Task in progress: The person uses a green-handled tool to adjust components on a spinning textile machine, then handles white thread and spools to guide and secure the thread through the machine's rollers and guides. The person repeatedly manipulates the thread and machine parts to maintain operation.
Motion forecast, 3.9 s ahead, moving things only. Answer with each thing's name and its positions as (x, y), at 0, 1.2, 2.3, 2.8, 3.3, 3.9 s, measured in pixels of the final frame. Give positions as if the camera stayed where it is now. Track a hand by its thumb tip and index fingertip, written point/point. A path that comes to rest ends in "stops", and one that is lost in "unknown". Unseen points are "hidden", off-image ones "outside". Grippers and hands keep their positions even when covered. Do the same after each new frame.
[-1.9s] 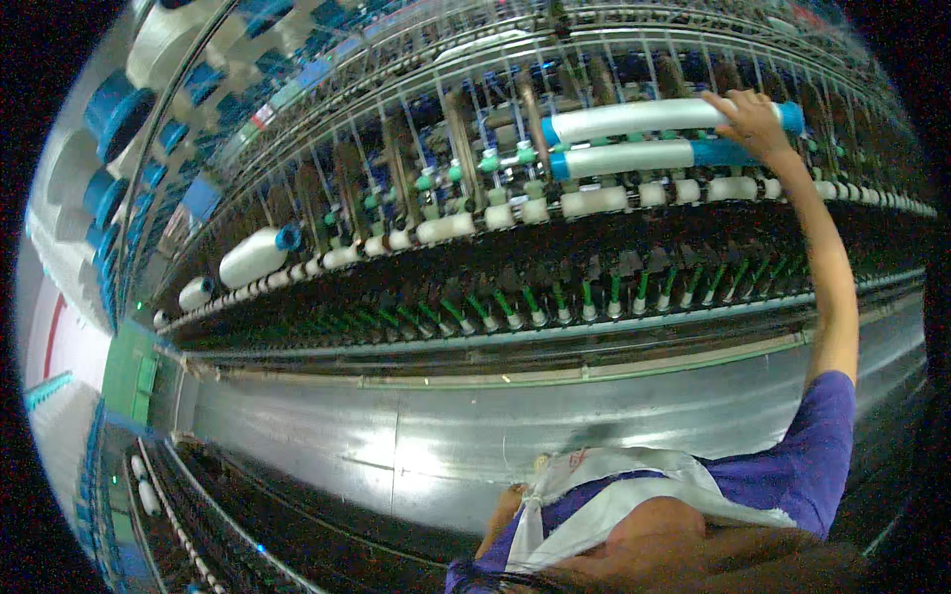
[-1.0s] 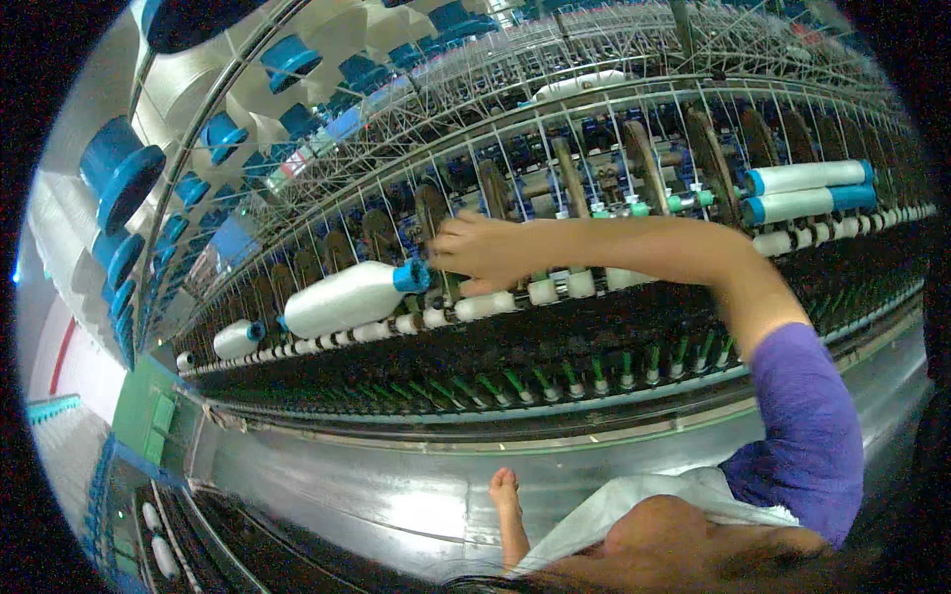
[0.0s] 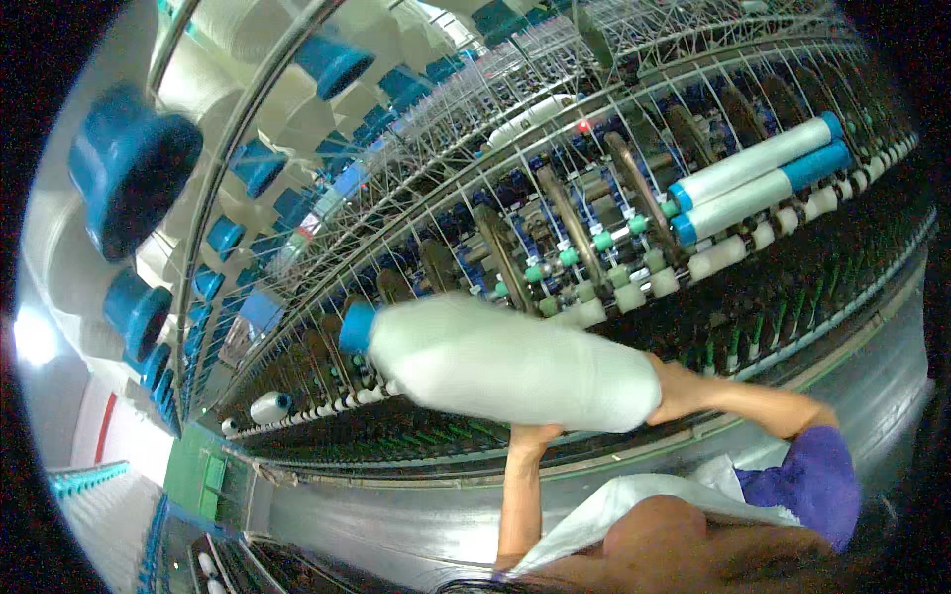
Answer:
full white roving bobbin with blue core: (505, 364) outside outside outside outside outside
white roving strand: hidden hidden (528, 128) (487, 249) (525, 211) (457, 229)
left hand: (563, 412)/(540, 368) (425, 23)/outside (562, 186)/(562, 187) (532, 116)/(530, 105) (534, 136)/(529, 124) (566, 157)/(551, 144)
right hand: (641, 422)/(627, 357) (353, 10)/outside outside outside outside outside

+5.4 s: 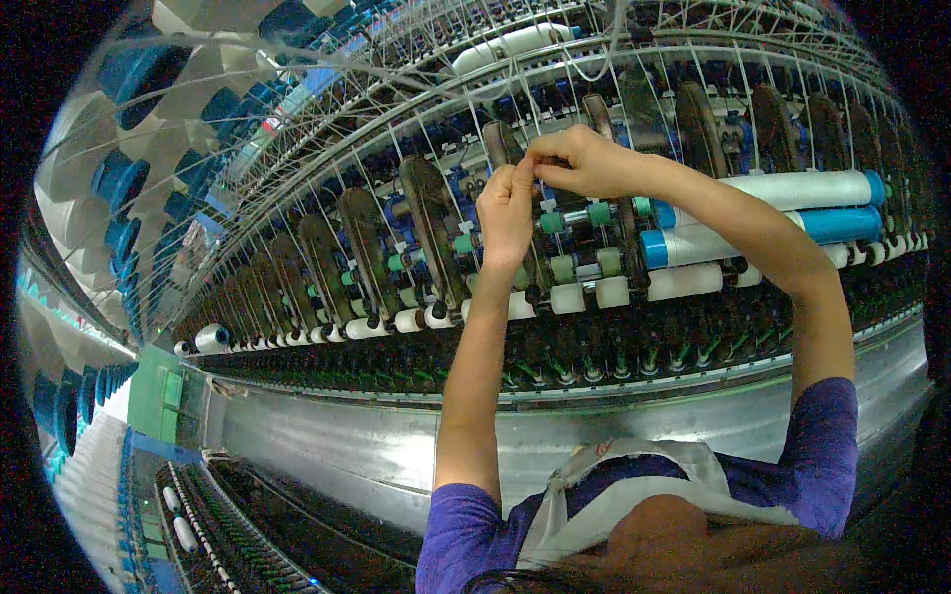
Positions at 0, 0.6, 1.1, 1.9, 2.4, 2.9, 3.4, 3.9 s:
white roving strand: (526, 157) (506, 126) (486, 165) (500, 246) (504, 258) (411, 493) (401, 530) hidden
left hand: (528, 168)/(529, 181) (549, 181)/(544, 175) (474, 206)/(477, 203) (468, 269)/(474, 259) (449, 262)/(462, 259) (408, 496)/(402, 494) (396, 543)/(391, 540) (372, 556)/(374, 559)
right hand: (542, 176)/(541, 170) (608, 148)/(606, 135) (579, 183)/(582, 179) (549, 187)/(550, 185) (556, 183)/(559, 174) (597, 285)/(574, 255) (404, 438)/(394, 435) (323, 459)/(316, 462)

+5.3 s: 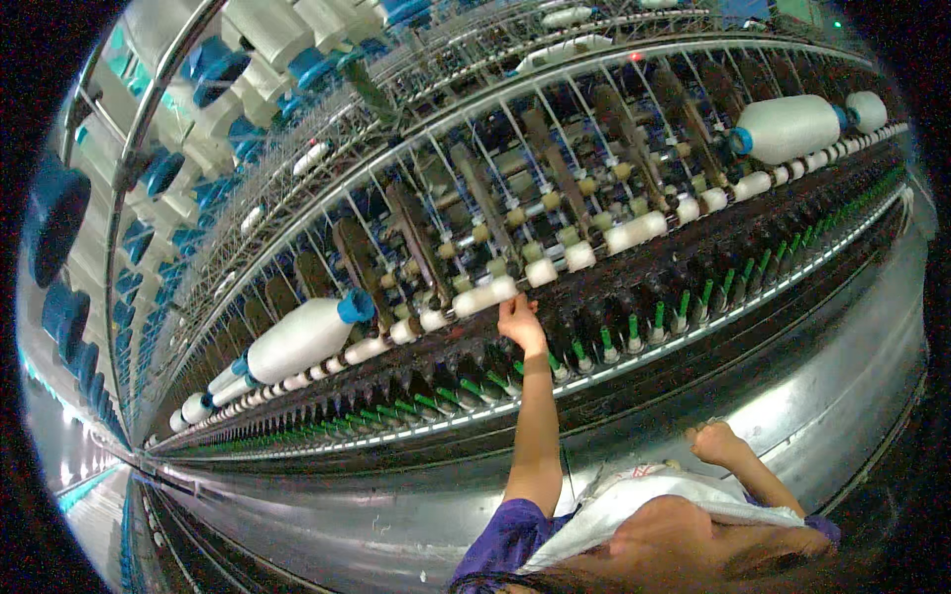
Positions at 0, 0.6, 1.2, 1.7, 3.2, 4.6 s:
green spindle tube with white yarn: (556, 365) (555, 359) (554, 354) (549, 421) (525, 466) (437, 493)
left hand: (519, 295)/(521, 296) (553, 360)/(553, 360) (560, 345)/(548, 340) (507, 379)/(535, 379) (527, 467)/(532, 449) (443, 493)/(434, 493)
right hand: (697, 444)/(700, 439) (681, 469)/(681, 462) (688, 492)/(685, 478) (639, 456)/(644, 454) (669, 343)/(666, 341) (586, 390)/(585, 396)

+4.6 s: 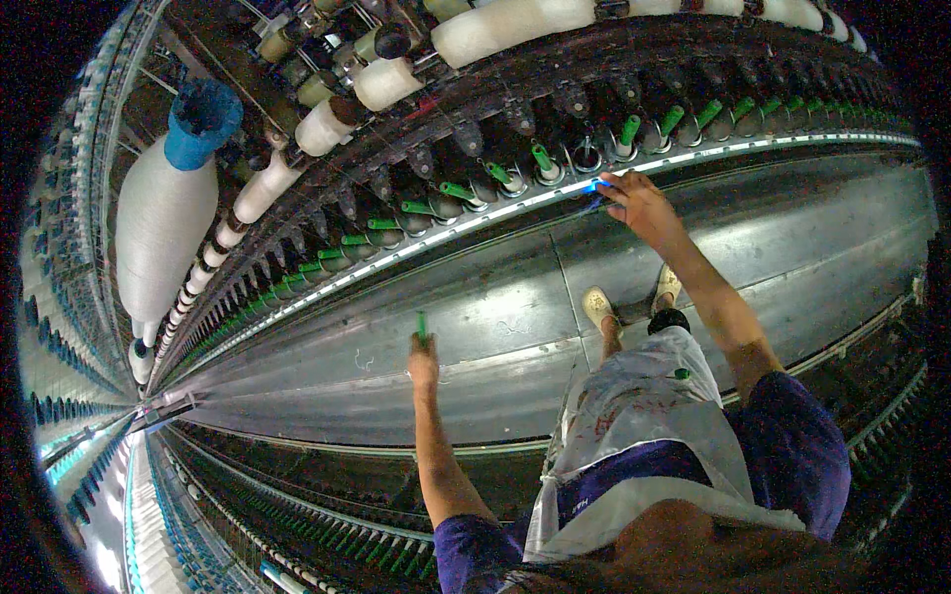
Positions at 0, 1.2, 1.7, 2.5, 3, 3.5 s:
green spindle tube with white yarn: (422, 336) (420, 289) (573, 125) (587, 146) stops
white segmented clearer roller: (513, 25) (513, 25) (513, 25) (517, 20) (603, 275) (566, 282)
left hand: (429, 335)/(418, 335) (421, 283)/(411, 273) (582, 126)/(559, 109) (561, 106)/(537, 57) (623, 221)/(634, 195) (568, 256)/(574, 224)
right hand: (619, 188)/(616, 196) (617, 183)/(616, 181) (612, 116)/(603, 124) (598, 180)/(603, 181) (537, 18)/outside outside

